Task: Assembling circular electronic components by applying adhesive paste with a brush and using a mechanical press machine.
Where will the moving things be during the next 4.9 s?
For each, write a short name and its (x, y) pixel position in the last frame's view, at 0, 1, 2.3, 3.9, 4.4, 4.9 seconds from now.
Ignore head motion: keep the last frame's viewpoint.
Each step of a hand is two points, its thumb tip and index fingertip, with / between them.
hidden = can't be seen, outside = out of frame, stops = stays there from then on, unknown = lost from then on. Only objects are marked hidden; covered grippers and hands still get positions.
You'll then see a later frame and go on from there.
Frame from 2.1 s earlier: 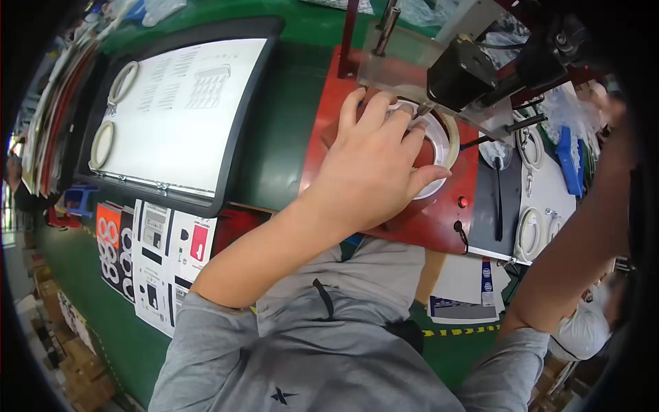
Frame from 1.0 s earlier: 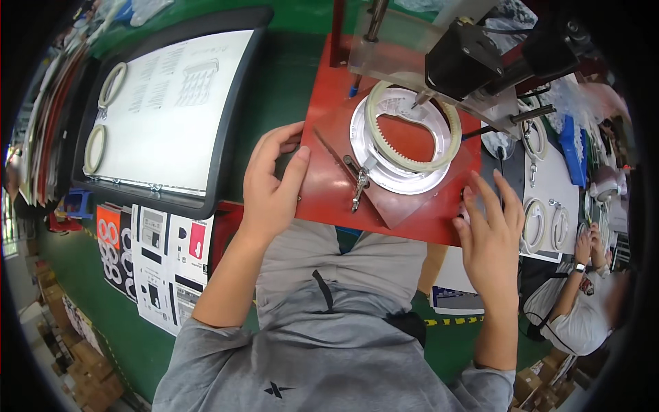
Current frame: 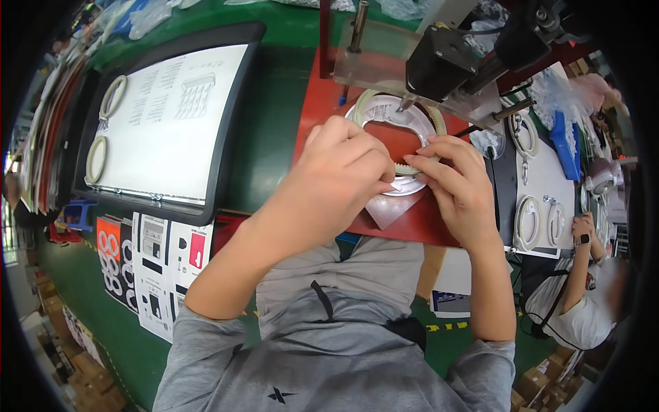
cream toothed ring with metal clip: (399, 131) (397, 129) (391, 146) (382, 144) (394, 143) (381, 181)
white ring housing: (396, 142) (396, 142) (396, 142) (382, 146) (394, 145) (380, 181)
left hand: (377, 183)/(381, 176) (348, 197)/(362, 186) (355, 148)/(353, 124) (362, 138)/(352, 115) (363, 128)/(346, 108) (345, 177)/(340, 172)
right hand: (426, 177)/(416, 160) (412, 178)/(406, 157) (397, 190)/(392, 170) (450, 178)/(471, 139) unknown

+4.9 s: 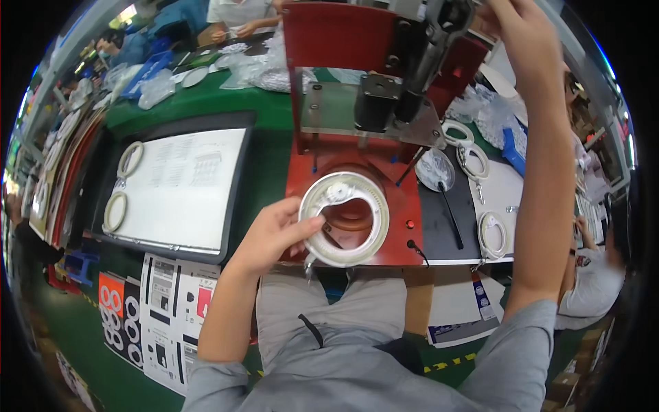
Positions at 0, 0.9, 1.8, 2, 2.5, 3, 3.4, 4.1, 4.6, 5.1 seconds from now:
cream toothed ring with metal clip: (344, 218) (519, 195) (512, 186) stops
white ring housing: (344, 219) (518, 196) (512, 186) stops
press lever with red grip: (463, 12) outside stops
left hand: (319, 220)/(317, 219) (331, 238)/(330, 241) (345, 173)/(340, 159) (363, 160)/(357, 149) (359, 155)/(361, 149) (360, 150)/(362, 143) (360, 149)/(364, 145) (358, 155)/(362, 147) (363, 151)/(367, 149) (247, 283)/(253, 293)
right hand: outside (528, 201)/(518, 202) (479, 195)/(471, 191) (398, 180)/(396, 162) (361, 138)/(354, 136) (359, 131)/(364, 132) (360, 135)/(351, 135) (394, 185)/(387, 173) (381, 270)/(375, 263) (361, 301)/(355, 304)

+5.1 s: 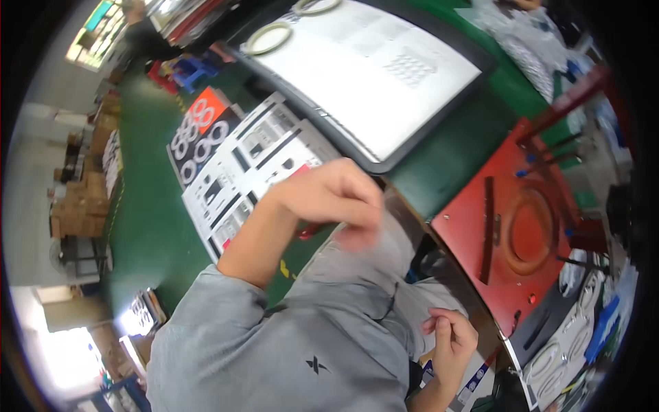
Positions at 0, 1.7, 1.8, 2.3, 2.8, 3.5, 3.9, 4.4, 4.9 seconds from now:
printed cardboard sheet: (252, 170) (495, 337) (470, 384) (435, 395) (451, 381) (447, 379) (476, 384) stops
white ring housing: hidden hidden (291, 151) (287, 157) (335, 168) (522, 231) (528, 222) (526, 227) (526, 227)
left hand: (380, 217)/(374, 228) (280, 131)/(279, 120) (296, 149)/(292, 133) (290, 166)/(289, 153) (287, 150)/(279, 140) (493, 256)/(524, 259) (489, 242)/(510, 244) (322, 10)/outside (358, 22)/(360, 13)
right hand: (442, 315)/(434, 312) outside outside outside (435, 396)/(433, 401) (428, 388)/(430, 389) (466, 349)/(466, 344) (395, 293)/(396, 297) (412, 296)/(410, 301)

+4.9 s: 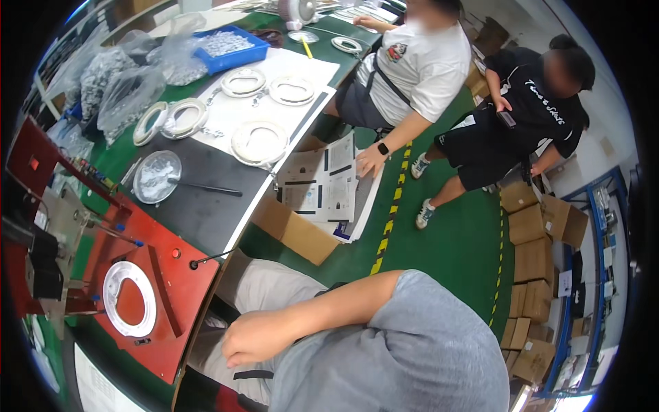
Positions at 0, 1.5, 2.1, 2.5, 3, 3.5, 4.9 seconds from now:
cream toothed ring with metal clip: hidden outside (204, 367) (221, 329) (234, 333) (234, 313) (217, 313)
black brush: (206, 187) (206, 187) (206, 187) (206, 187) (206, 187) (206, 187) (167, 164)
left hand: (92, 394)/(85, 391) outside (186, 406)/(165, 394) (216, 372)/(190, 365) (226, 375)/(201, 354) (217, 359)/(198, 341) (201, 358)/(181, 346)
right hand: (232, 367)/(243, 357) outside (200, 372)/(224, 369) (229, 315)/(246, 320) (214, 315)/(244, 316) (210, 290)/(238, 302) (183, 158)/(185, 154)

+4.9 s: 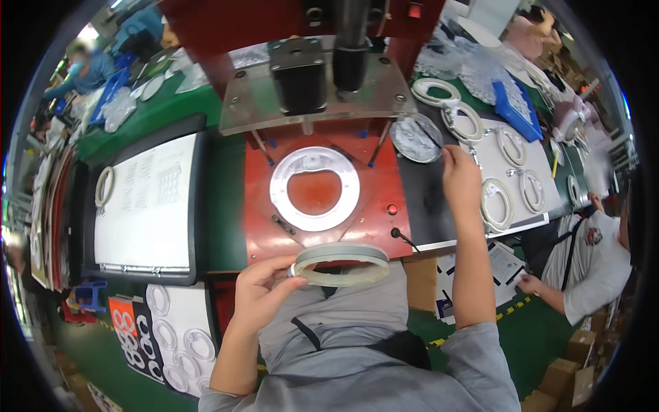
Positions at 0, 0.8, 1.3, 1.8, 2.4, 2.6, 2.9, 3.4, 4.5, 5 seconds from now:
cream toothed ring with metal clip: (342, 266) (317, 317) (295, 335) (323, 335) (314, 314) (304, 303) (292, 282) (325, 220) (307, 171) (326, 162)
black brush: (432, 139) (374, 251) (327, 273) (386, 331) (462, 175) (449, 176) (444, 174) (432, 186) stops
left hand: (300, 281)/(298, 256) (278, 311)/(266, 290) (247, 314)/(241, 299) (286, 339)/(297, 327) (267, 315)/(269, 299) (247, 297)/(252, 279) (247, 295)/(241, 272) (285, 227)/(268, 216) (306, 196)/(297, 181) (347, 189)/(322, 160)
right hand: (446, 151)/(447, 149) (414, 259)/(404, 246) (387, 279)/(367, 264) (450, 335)/(426, 320) (469, 206)/(459, 195) (458, 196)/(458, 187) (454, 191)/(457, 183) (315, 261)/(319, 236) (544, 126)/(539, 110) (549, 100)/(547, 92)

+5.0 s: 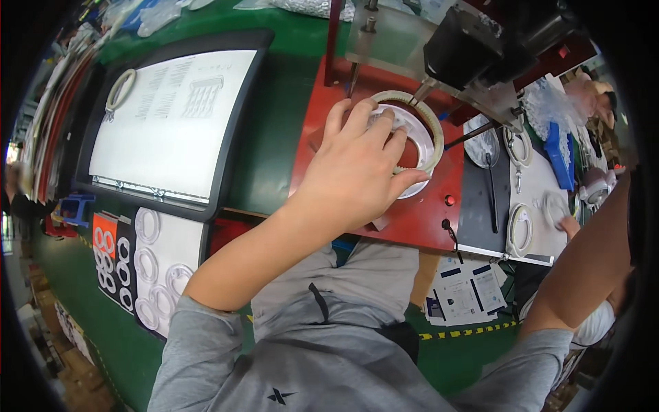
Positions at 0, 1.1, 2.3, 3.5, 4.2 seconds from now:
cream toothed ring with metal clip: (402, 136) (394, 143) (394, 143) (388, 146) (387, 144)
left hand: (413, 174)/(397, 131) (321, 170)/(322, 144) (323, 177)/(321, 159) (344, 187)/(346, 181) (341, 211)/(351, 189)
right hand: (617, 180)/(618, 171) (518, 240)/(543, 205) (439, 205)/(441, 180) (407, 191)/(395, 174) (410, 191)/(397, 172)

